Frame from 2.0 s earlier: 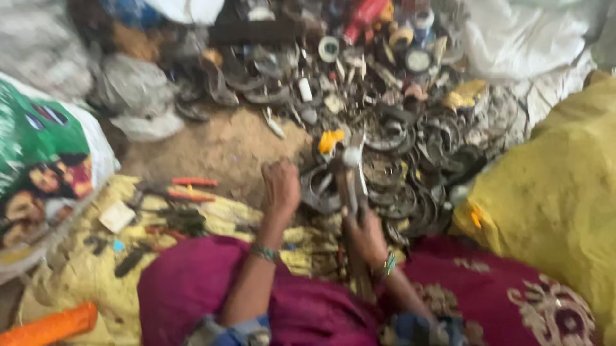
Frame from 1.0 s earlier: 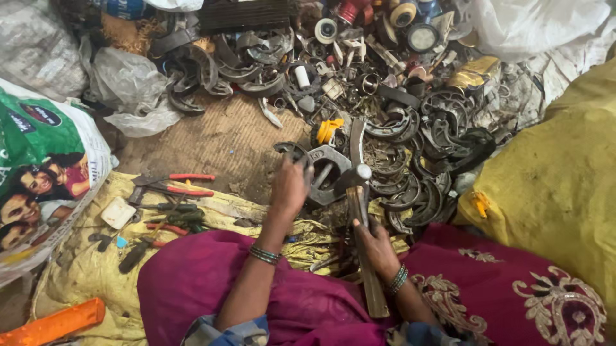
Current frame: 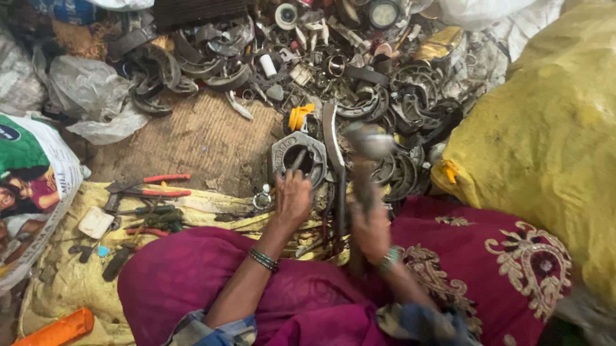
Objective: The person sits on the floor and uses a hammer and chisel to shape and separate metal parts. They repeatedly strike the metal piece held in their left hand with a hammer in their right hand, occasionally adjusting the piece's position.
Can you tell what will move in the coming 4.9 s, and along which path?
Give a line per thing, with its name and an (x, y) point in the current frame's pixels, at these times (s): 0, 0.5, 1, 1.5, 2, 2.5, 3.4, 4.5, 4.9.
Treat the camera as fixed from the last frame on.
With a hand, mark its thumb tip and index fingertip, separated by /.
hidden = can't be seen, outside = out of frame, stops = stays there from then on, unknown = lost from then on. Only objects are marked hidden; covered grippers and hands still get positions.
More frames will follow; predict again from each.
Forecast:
wooden-handled sledge hammer: (365, 183) (414, 159) (390, 167) (355, 186) (346, 194) (376, 176) (362, 200) (351, 193) (383, 183)
left hand: (304, 189)/(307, 186) (303, 183)/(305, 181) (302, 179)/(305, 179) (301, 184)/(302, 177) (304, 180)/(308, 174) (311, 180)/(308, 177) (304, 178)/(308, 172) stops
right hand: (350, 198)/(357, 188) (387, 192)/(395, 175) (379, 192)/(381, 176) (349, 193)/(355, 185) (339, 199)/(352, 187) (366, 201)/(372, 185) (355, 203)/(354, 199) (349, 207)/(357, 194) (378, 202)/(377, 189)

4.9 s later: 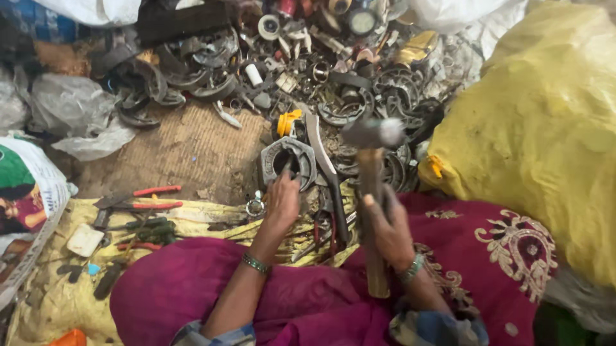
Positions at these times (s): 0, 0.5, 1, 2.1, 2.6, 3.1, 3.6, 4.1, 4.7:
wooden-handled sledge hammer: (372, 183) (335, 216) (344, 200) (375, 169) (367, 160) (257, 198) (245, 199) (244, 204) (243, 206)
grey curved brake shoe: (291, 163) (299, 156) (301, 156) (300, 156) (305, 157) stops
left hand: (295, 183)/(299, 176) (292, 180)/(294, 177) (296, 182)/(301, 177) (295, 182)/(291, 162) (279, 177)/(271, 160) (243, 170)/(241, 168) (242, 169)/(224, 169) (247, 170)/(197, 159) (253, 170)/(211, 156)
right hand: (370, 202)/(367, 189) (329, 219)/(332, 211) (337, 211)/(343, 197) (368, 166)/(368, 169) (354, 172)/(361, 162) (313, 202)/(311, 178) (374, 182)/(357, 156) (378, 185)/(365, 165) (402, 158)/(410, 156)

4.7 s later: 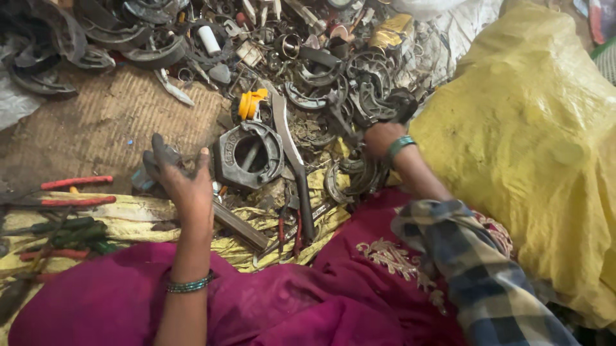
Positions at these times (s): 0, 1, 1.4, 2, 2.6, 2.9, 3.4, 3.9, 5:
dark curved brake shoe: (345, 120) (335, 103) stops
grey curved brake shoe: (364, 175) (364, 175) hidden hidden (369, 128) (364, 79) (368, 71) (368, 71) hidden
left hand: (207, 154)/(153, 136) (211, 155)/(176, 137) (211, 156)/(180, 138) (214, 153)/(182, 136) (218, 153)/(188, 136) (218, 155)/(188, 138) (225, 155)/(195, 138) (228, 153)/(197, 135) (224, 145)/(196, 130)
right hand: (367, 147)/(374, 144) (368, 112)/(379, 113) (352, 143)/(358, 145) (346, 169)/(348, 161) (381, 126)/(383, 120) (401, 89)/(404, 69) (397, 107)/(404, 101) (403, 79)/(413, 82) (349, 169)/(367, 147)

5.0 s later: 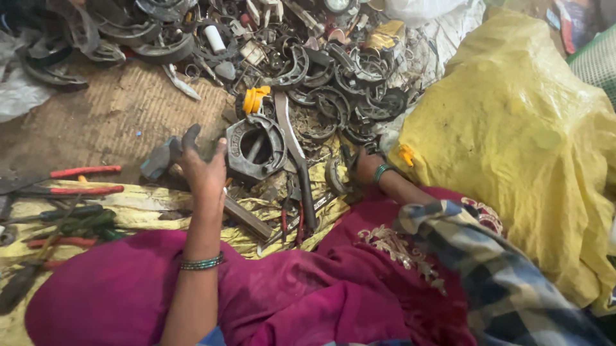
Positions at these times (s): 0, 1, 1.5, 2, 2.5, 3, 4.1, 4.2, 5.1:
brownish curved brake shoe: (333, 177) (333, 177) (333, 177) (333, 177) (333, 177) (333, 177) (332, 146) (334, 142) (362, 90)
dark curved brake shoe: hidden (359, 136) (357, 136) (354, 135) (351, 135) (373, 66) (331, 83) stops
left hand: (225, 142)/(197, 127) (225, 148)/(200, 132) (228, 144)/(201, 128) (229, 145)/(204, 131) (230, 147)/(206, 132) (230, 152)/(207, 135) (233, 150)/(209, 134) stops
right hand: (345, 167)/(362, 146) (373, 111)/(369, 105) (355, 148)/(356, 128) (359, 146)/(354, 123) (360, 152)/(359, 132) (382, 95)/(389, 74) (345, 127)/(336, 113) (350, 125)/(341, 108) (389, 82)/(384, 73)

